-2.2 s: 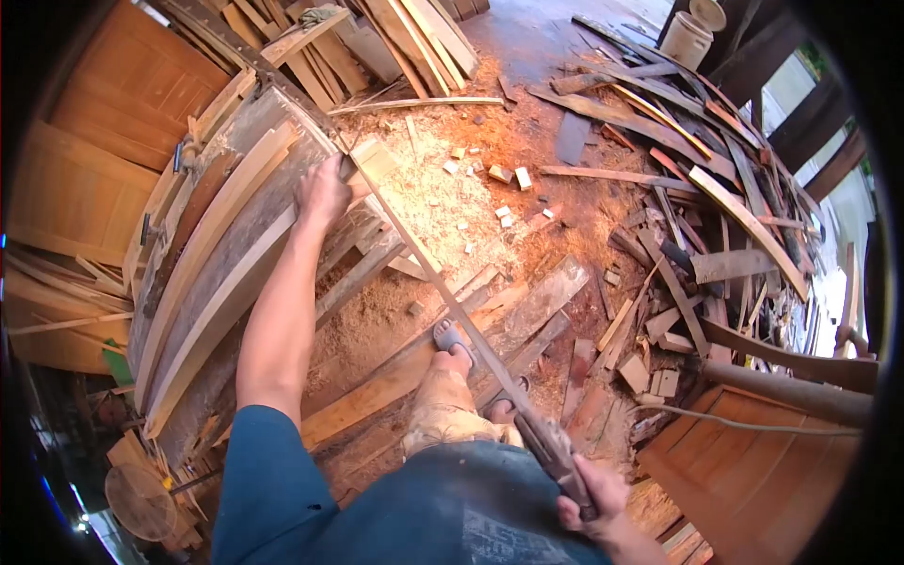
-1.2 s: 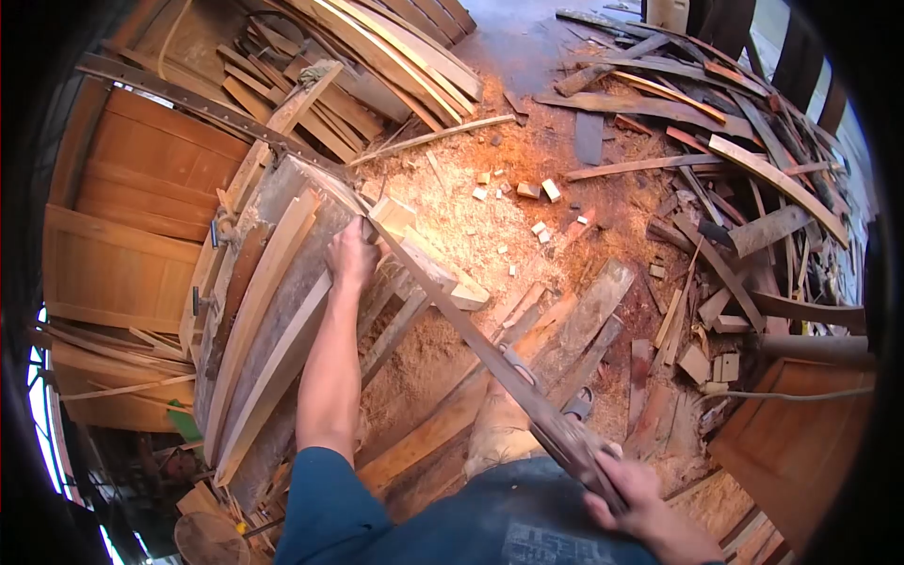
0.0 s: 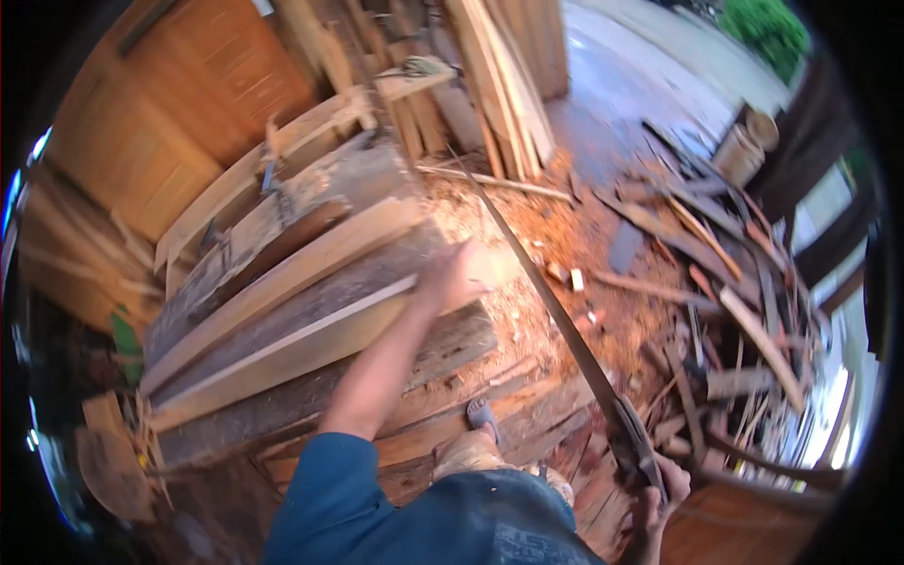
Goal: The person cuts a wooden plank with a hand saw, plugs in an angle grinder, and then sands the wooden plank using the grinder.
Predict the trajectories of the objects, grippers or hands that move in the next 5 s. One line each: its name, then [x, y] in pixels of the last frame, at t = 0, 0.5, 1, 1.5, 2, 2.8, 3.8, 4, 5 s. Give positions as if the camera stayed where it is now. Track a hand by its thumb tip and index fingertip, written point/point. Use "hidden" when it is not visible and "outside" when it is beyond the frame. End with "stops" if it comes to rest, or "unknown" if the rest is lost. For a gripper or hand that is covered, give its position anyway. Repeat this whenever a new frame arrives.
hand saw: [572, 339] [545, 268] [584, 290] [516, 293] [521, 267] [555, 305] [304, 467] [291, 528] outside
long narrow pale wooden plank: [318, 345] [328, 336] [395, 311] [413, 306] [421, 306] [378, 318] [274, 316] stops
left hand: [488, 290]/[467, 246] [475, 309]/[453, 261] [500, 299]/[491, 270] [494, 298]/[479, 287] [494, 294]/[481, 287] [473, 305]/[445, 290] [365, 484]/[381, 476] [322, 528]/[328, 505] outside
right hand: [647, 489]/[646, 453] [634, 392]/[634, 366] [610, 384]/[627, 345] [567, 407]/[578, 364] [554, 378]/[566, 333] [613, 380]/[609, 356] [378, 412]/[377, 419] [334, 500]/[335, 488] [239, 563]/[235, 557]

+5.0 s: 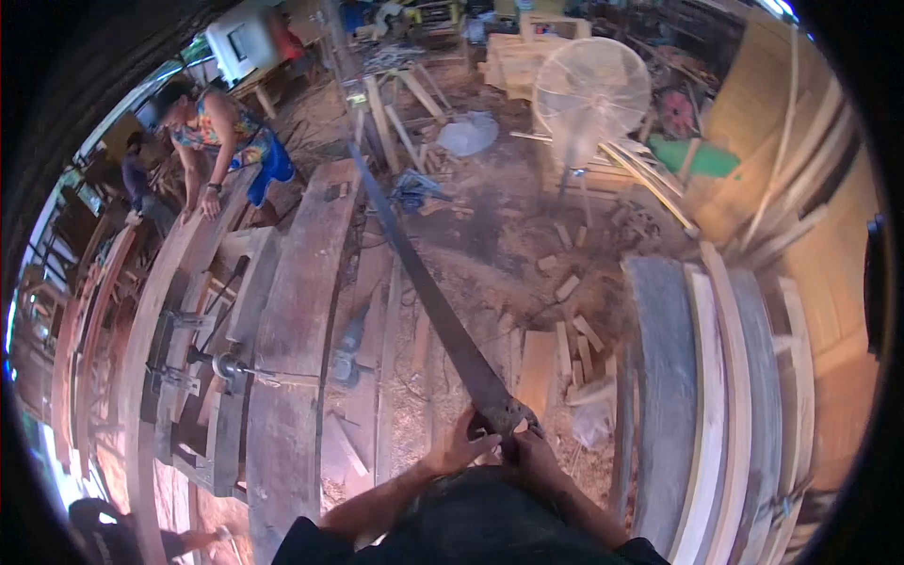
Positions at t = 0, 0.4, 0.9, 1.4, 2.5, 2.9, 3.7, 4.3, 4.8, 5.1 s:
hand saw: [452, 332] [513, 306] [497, 188] [490, 91] hidden hidden hidden hidden hidden hidden
orange and black angle grinder: hidden hidden [380, 220] [380, 220] [380, 220] [380, 220] [380, 220] [386, 210] [401, 218] [405, 216]
left hand: [495, 436]/[492, 409] [450, 326]/[450, 317] [442, 159]/[442, 158] [438, 143]/[438, 146] [452, 182]/[451, 187] [408, 215]/[409, 218] [384, 181]/[380, 180] [396, 211]/[393, 216] [408, 220]/[403, 225] [405, 216]/[404, 223]
right hand: [502, 458]/[511, 445] [523, 349]/[533, 352] [496, 207]/[501, 215] [481, 98]/[482, 102] [548, 123]/[551, 118] [488, 137]/[490, 136] [461, 178]/[461, 177] [463, 180]/[463, 178] [454, 166]/[457, 168] [492, 166]/[494, 167]

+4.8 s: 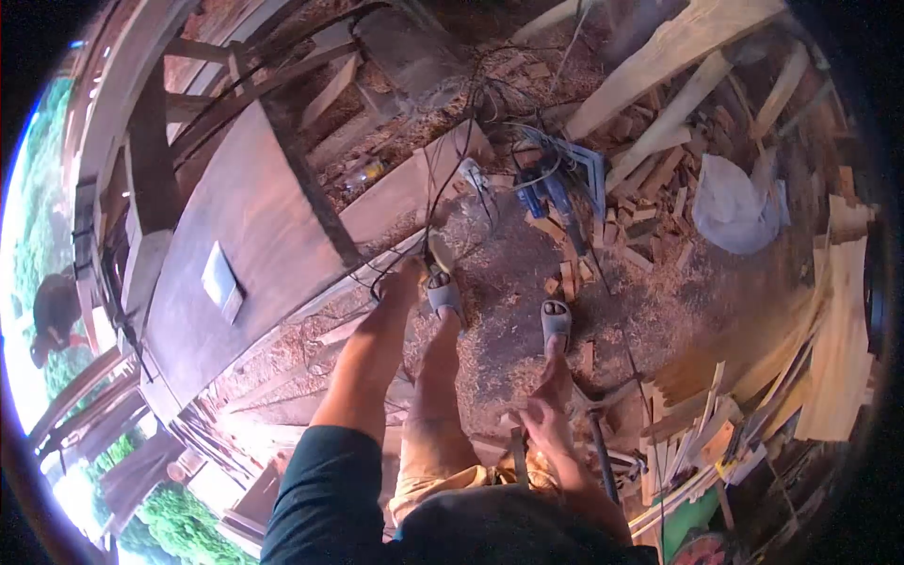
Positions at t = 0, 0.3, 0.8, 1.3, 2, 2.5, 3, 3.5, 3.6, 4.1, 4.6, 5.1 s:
orange and black angle grinder: [428, 263] [438, 267] [432, 280] [324, 391] outside outside outside outside outside outside [273, 541] [261, 534]
white extension socket: [473, 175] [473, 175] [473, 175] [473, 175] [473, 175] [473, 175] [473, 175] [205, 485] [333, 318] [333, 318] hidden hidden
left hand: [415, 297]/[412, 281] [425, 281]/[422, 275] [428, 268]/[428, 275] [314, 401]/[332, 407] outside outside outside outside outside outside [269, 552]/[267, 546] [281, 535]/[287, 525]
right hand: [523, 410]/[532, 401] [561, 445]/[569, 439] [543, 452]/[548, 453] [521, 432]/[531, 421] [316, 491]/[280, 465] [337, 442]/[339, 432] [276, 553]/[274, 551] outside outside [259, 542]/[260, 529] [272, 544]/[276, 539] [267, 541]/[265, 535]

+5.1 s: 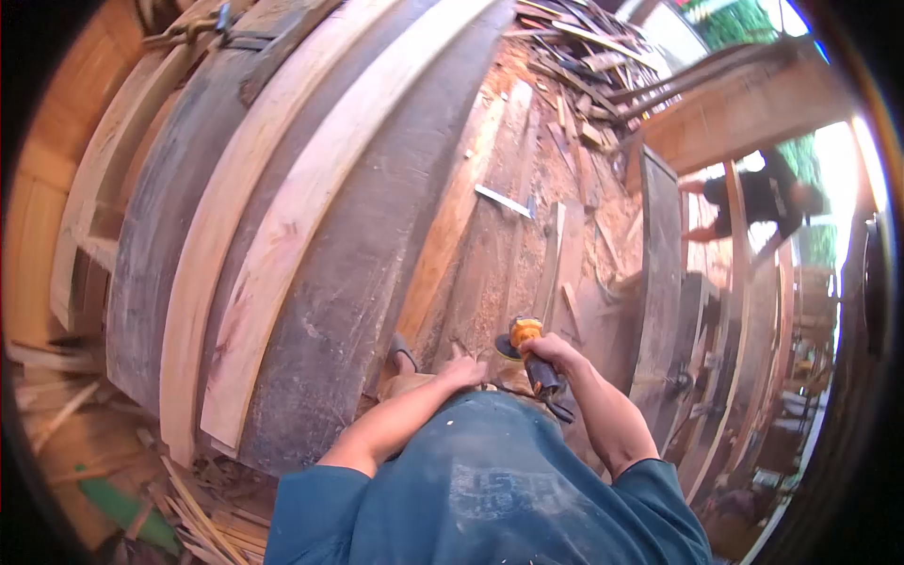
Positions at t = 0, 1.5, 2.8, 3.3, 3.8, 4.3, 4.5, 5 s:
long narrow pale wooden plank: [314, 177] [314, 177] [386, 119] [421, 151] [421, 151] [305, 300] [296, 320] [313, 300]
orange and black angle grinder: [534, 353] [577, 161] [585, 179] [576, 138] [512, 94] [409, 179] [381, 216] [346, 268]
left hand: [496, 367]/[483, 355] [405, 149]/[370, 114] [314, 362]/[287, 360] [438, 197]/[399, 169] [552, 181]/[520, 155] [307, 373]/[269, 373] [300, 373]/[275, 384] [296, 373]/[274, 383]
right hand: [520, 344]/[525, 348] [574, 148]/[568, 146] [581, 169]/[578, 168] [575, 122]/[568, 124] [501, 79]/[493, 77] [401, 199]/[386, 142] [380, 234]/[360, 175] [353, 279]/[335, 221]

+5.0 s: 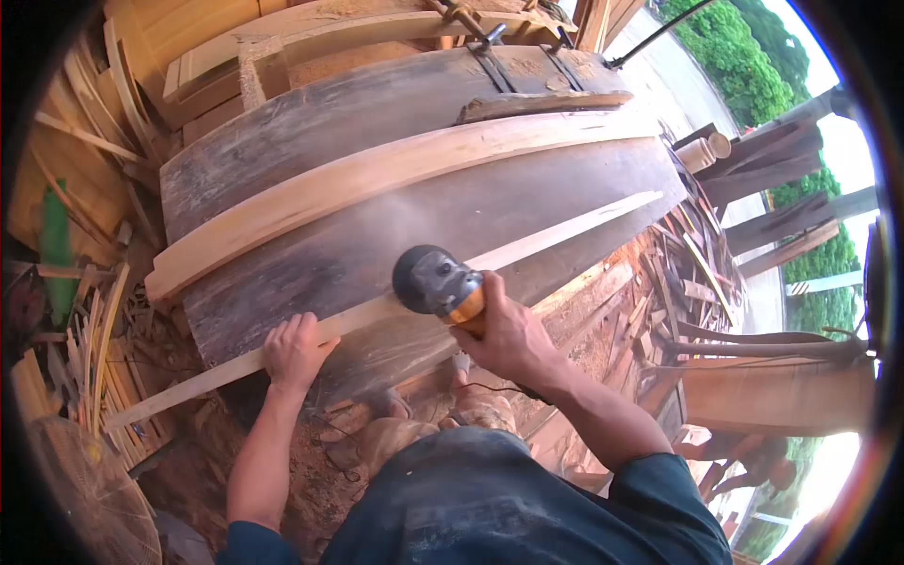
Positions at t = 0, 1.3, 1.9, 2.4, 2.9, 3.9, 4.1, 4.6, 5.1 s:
long narrow pale wooden plank: [395, 304] [258, 325] stops
orange and black angle grinder: [469, 314] [433, 397] [262, 487] [361, 547] outside [443, 461] [414, 505] [332, 520] [334, 510]
left hand: [333, 341]/[311, 331] [423, 493]/[395, 474] unknown
right hand: [468, 326]/[490, 278] [432, 349]/[419, 328] [221, 463]/[228, 435] [362, 541]/[360, 545] outside [447, 454]/[447, 435] [421, 451]/[417, 431] [295, 470]/[298, 453] [364, 468]/[358, 455]

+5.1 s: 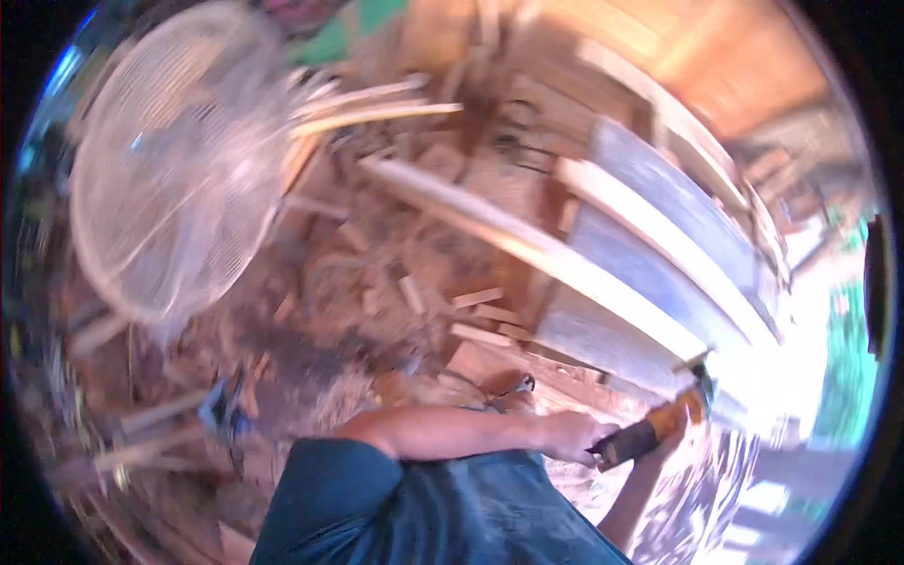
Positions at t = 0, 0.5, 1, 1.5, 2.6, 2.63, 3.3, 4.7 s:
long narrow pale wooden plank: [579, 275] [692, 348] [730, 342] [706, 326] [689, 313] [688, 313] [707, 325] [734, 350]
orange and black angle grinder: [661, 422] [734, 446] [746, 389] [709, 342] [640, 287] [646, 291] [712, 341] [719, 345]
left hand: [594, 461]/[618, 428] [604, 303]/[595, 279] [688, 313]/[689, 292] [590, 282]/[580, 257] [576, 275]/[572, 258] [576, 275]/[573, 259] [577, 277]/[572, 257] [640, 307]/[645, 289]
right hand: [684, 409]/[675, 401] [740, 435]/[744, 437] [742, 386]/[757, 376] [702, 341]/[721, 326] [631, 294]/[654, 275] [636, 297]/[659, 280] [705, 339]/[721, 336] [717, 358]/[728, 343]

